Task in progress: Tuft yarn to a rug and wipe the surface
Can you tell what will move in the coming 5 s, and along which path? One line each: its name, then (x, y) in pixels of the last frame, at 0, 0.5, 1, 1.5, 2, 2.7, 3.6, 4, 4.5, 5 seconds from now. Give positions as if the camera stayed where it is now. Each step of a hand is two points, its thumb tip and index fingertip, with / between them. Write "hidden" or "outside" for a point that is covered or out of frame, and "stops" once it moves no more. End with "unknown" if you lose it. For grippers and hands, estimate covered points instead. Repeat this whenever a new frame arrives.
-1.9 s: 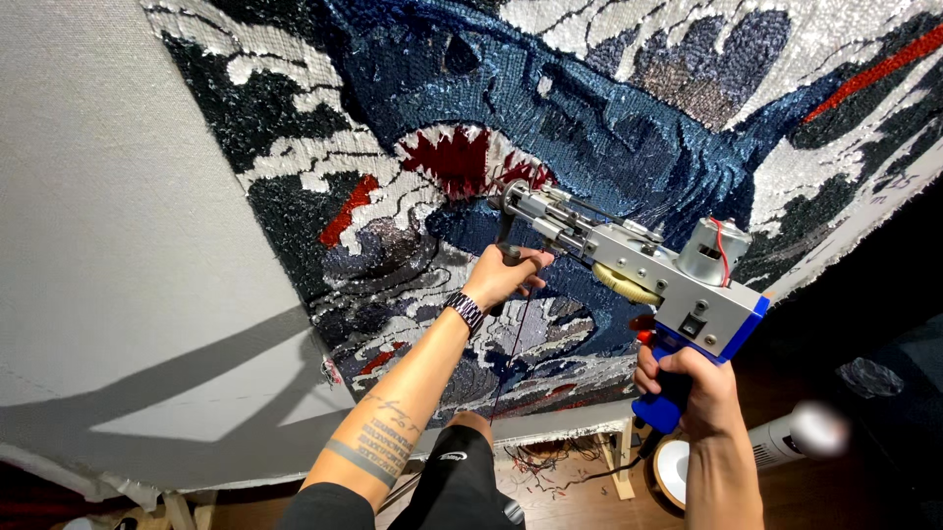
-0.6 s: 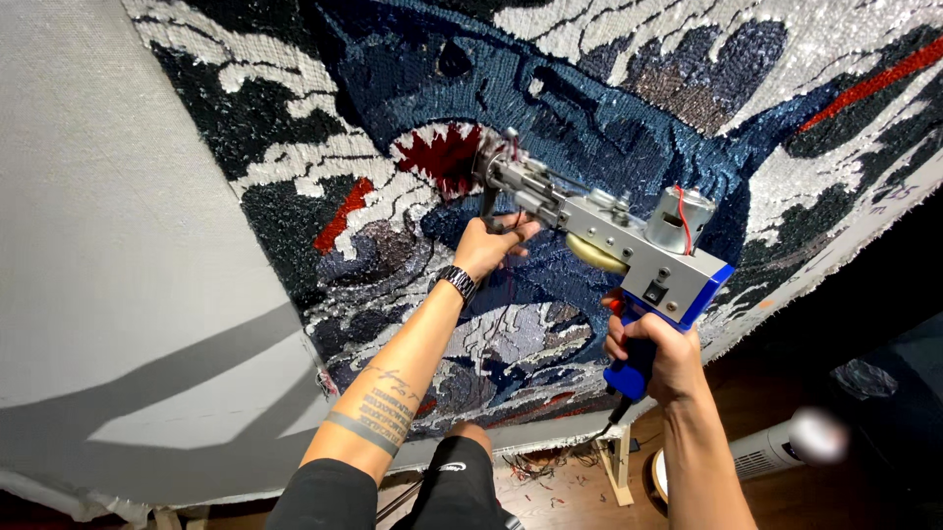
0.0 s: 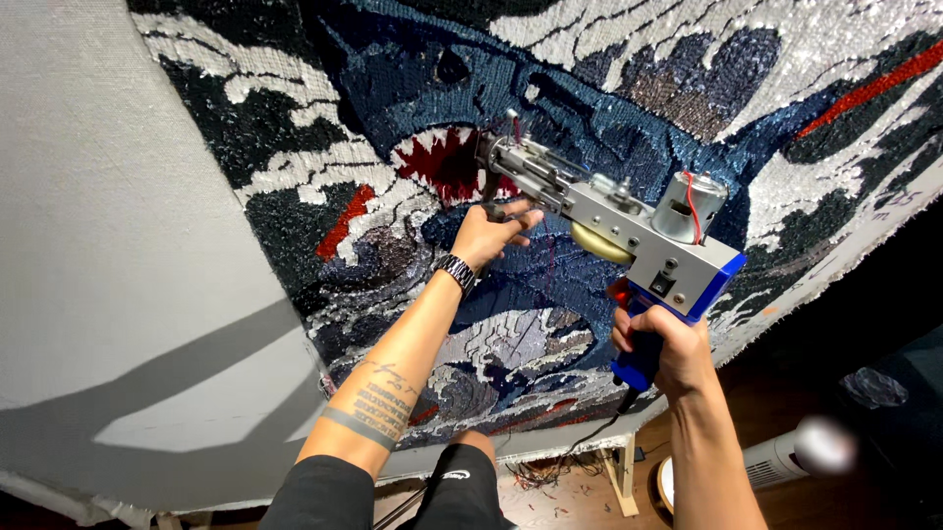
silver and blue tufting gun: (626, 236) (659, 265) (684, 290) (654, 301) (641, 291) (610, 265) (623, 248) (634, 256) (679, 284) (638, 299)
left hand: (539, 217)/(528, 204) (548, 228)/(554, 238) (568, 252)/(569, 254) (551, 270)/(548, 269) (546, 267)/(540, 269) (532, 250)/(517, 246) (537, 233)/(527, 222) (529, 230)/(512, 236) (551, 247)/(560, 252) (537, 277)/(538, 282)
right hand: (625, 317)/(613, 284) (676, 360)/(671, 323) (704, 395)/(702, 359) (663, 394)/(661, 352) (651, 382)/(646, 348) (614, 350)/(599, 322) (629, 335)/(610, 304) (638, 344)/(627, 317) (692, 393)/(684, 349) (653, 391)/(646, 352)

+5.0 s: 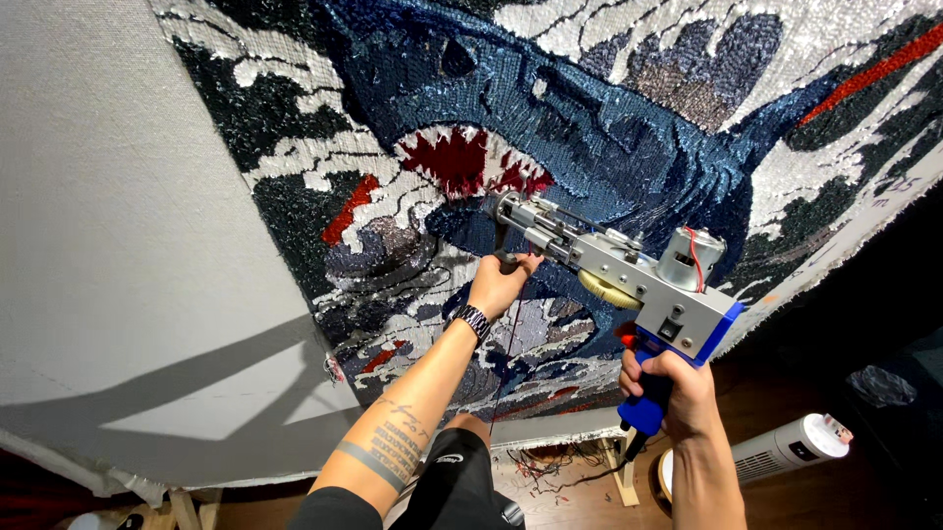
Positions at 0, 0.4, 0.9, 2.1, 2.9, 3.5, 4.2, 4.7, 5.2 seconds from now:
silver and blue tufting gun: (634, 280) (633, 274) (609, 252) (610, 245) (619, 225) (635, 238) (659, 275) (639, 280) (623, 264)
left hand: (535, 260)/(536, 265) (535, 257)/(538, 261) (531, 239)/(522, 238) (526, 242)/(508, 232) (529, 221)/(511, 210) (531, 217)/(526, 215) (546, 245)/(544, 258) (536, 258)/(537, 266) (525, 248)/(529, 254)
right hand: (647, 367)/(641, 330) (644, 360)/(636, 322) (610, 333)/(593, 304) (620, 325)/(597, 302) (629, 310)/(603, 285) (646, 321)/(627, 296) (675, 368)/(654, 334) (652, 363)/(642, 323) (629, 344)/(602, 316)

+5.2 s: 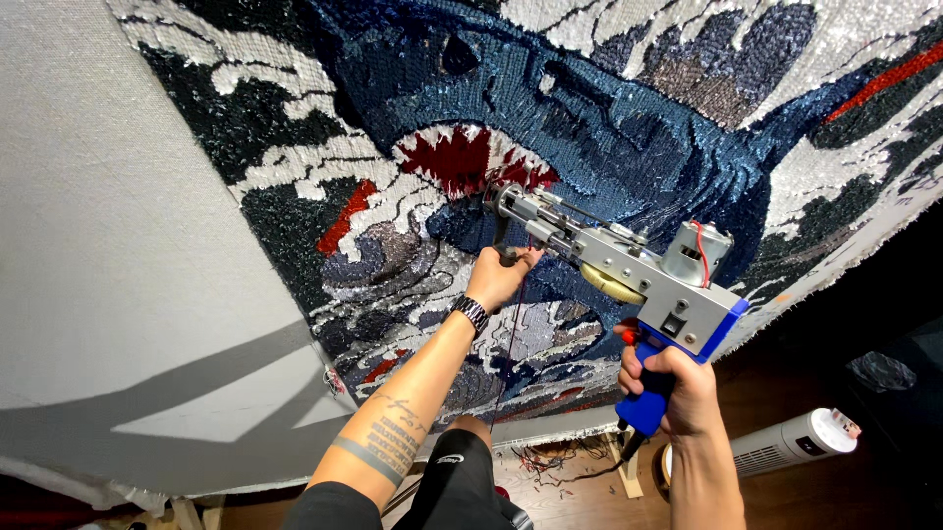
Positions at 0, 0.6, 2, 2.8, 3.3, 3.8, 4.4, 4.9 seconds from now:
silver and blue tufting gun: (638, 274) (619, 259) (636, 236) (658, 247) (706, 280) (663, 292) (642, 280) (613, 260)
left hand: (533, 255)/(537, 261) (533, 245)/(522, 234) (541, 227)/(523, 216) (547, 224)/(540, 221) (573, 240)/(569, 239) (554, 268)/(550, 273) (546, 259)/(542, 267) (536, 250)/(521, 237)
right hand: (647, 363)/(617, 331) (627, 348)/(606, 316) (652, 333)/(619, 298) (681, 344)/(652, 320) (728, 396)/(699, 344) (679, 387)/(665, 346) (654, 371)/(620, 338) (621, 349)/(601, 315)

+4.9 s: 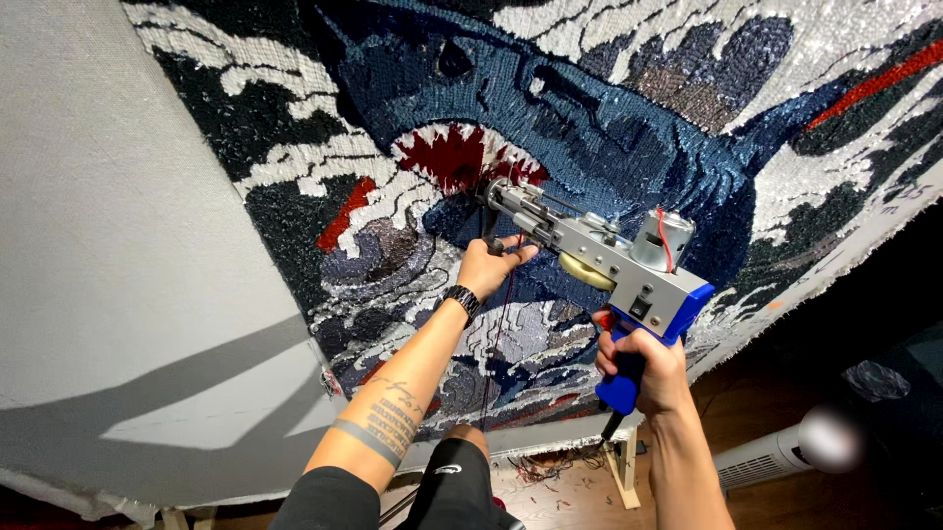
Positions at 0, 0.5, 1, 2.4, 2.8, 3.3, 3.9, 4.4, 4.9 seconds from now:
silver and blue tufting gun: (609, 261) (620, 252) (622, 238) (673, 287) (649, 287) (647, 289) (613, 261) (622, 251) (625, 238)
left hand: (535, 251)/(520, 239) (539, 240)/(523, 229) (540, 226)/(523, 216) (558, 251)/(550, 268) (547, 267)/(540, 279) (542, 269)/(544, 275) (534, 254)/(525, 246) (541, 243)/(528, 230) (543, 228)/(529, 215)
right hand: (615, 343)/(597, 312) (632, 340)/(606, 307) (633, 331)/(605, 295) (688, 387)/(654, 343) (662, 379)/(644, 349) (656, 377)/(648, 347) (615, 349)/(595, 317) (629, 345)/(606, 311) (633, 334)/(608, 297)

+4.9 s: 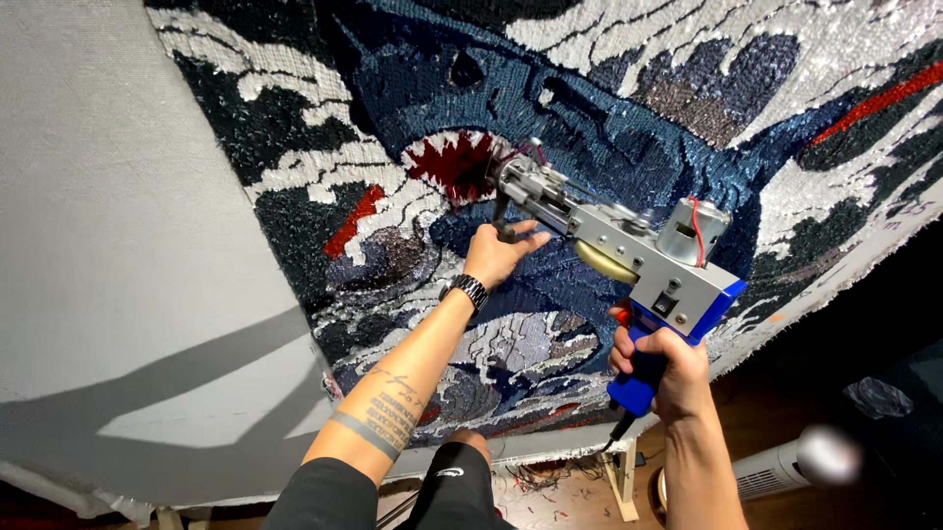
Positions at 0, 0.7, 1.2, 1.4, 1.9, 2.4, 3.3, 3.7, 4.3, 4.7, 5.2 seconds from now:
silver and blue tufting gun: (631, 250) (655, 266) (701, 289) (673, 301) (651, 299) (625, 277) (620, 265) (627, 255) (636, 237) (653, 257) (704, 284)
left hand: (548, 238)/(534, 225) (554, 237)/(544, 235) (575, 246)/(568, 254) (561, 270)/(555, 279) (550, 281)/(543, 289) (538, 271)/(530, 267) (542, 252)/(525, 240) (548, 240)/(529, 226) (552, 227)/(533, 212) (549, 234)/(546, 225) (577, 247)/(582, 248)
right hand: (638, 346)/(613, 309) (667, 363)/(646, 345) (720, 403)/(671, 347) (687, 400)/(660, 370) (664, 391)/(647, 356) (629, 368)/(623, 338) (628, 350)/(607, 321) (637, 343)/(612, 312) (645, 331)/(624, 302) (666, 353)/(646, 325) (722, 399)/(704, 342)

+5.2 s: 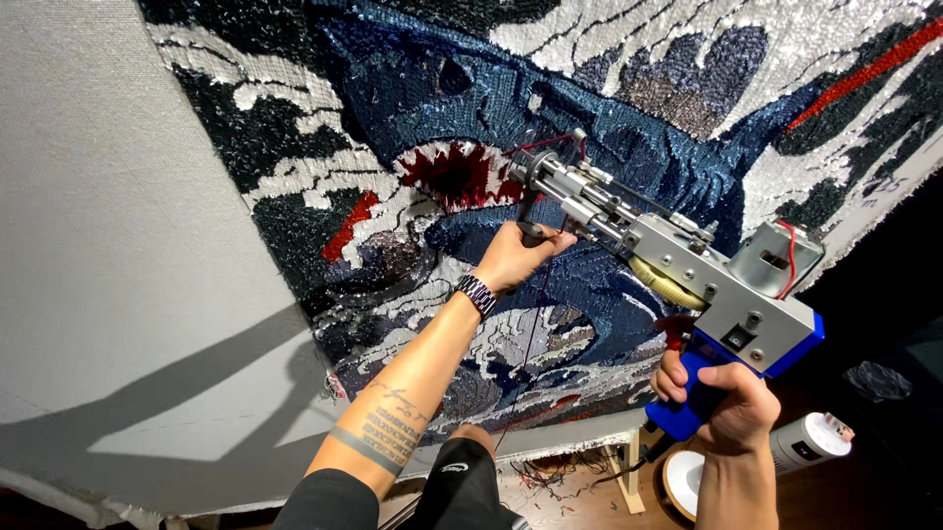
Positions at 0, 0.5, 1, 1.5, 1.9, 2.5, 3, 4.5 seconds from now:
silver and blue tufting gun: (687, 269) (649, 293) (639, 288) (625, 278) (592, 270) (605, 266) (614, 254) (660, 262)
left hand: (565, 240)/(570, 241) (548, 281)/(544, 287) (542, 281)/(537, 288) (539, 273)/(532, 281) (526, 258)/(519, 247) (532, 255)/(517, 246) (536, 243)/(521, 232) (547, 233)/(555, 234)
right hand: (708, 377)/(689, 324) (662, 382)/(644, 354) (652, 376)/(648, 334) (638, 363)/(629, 323) (596, 349)/(594, 342) (610, 334)/(591, 316) (623, 334)/(599, 311) (684, 352)/(648, 319)

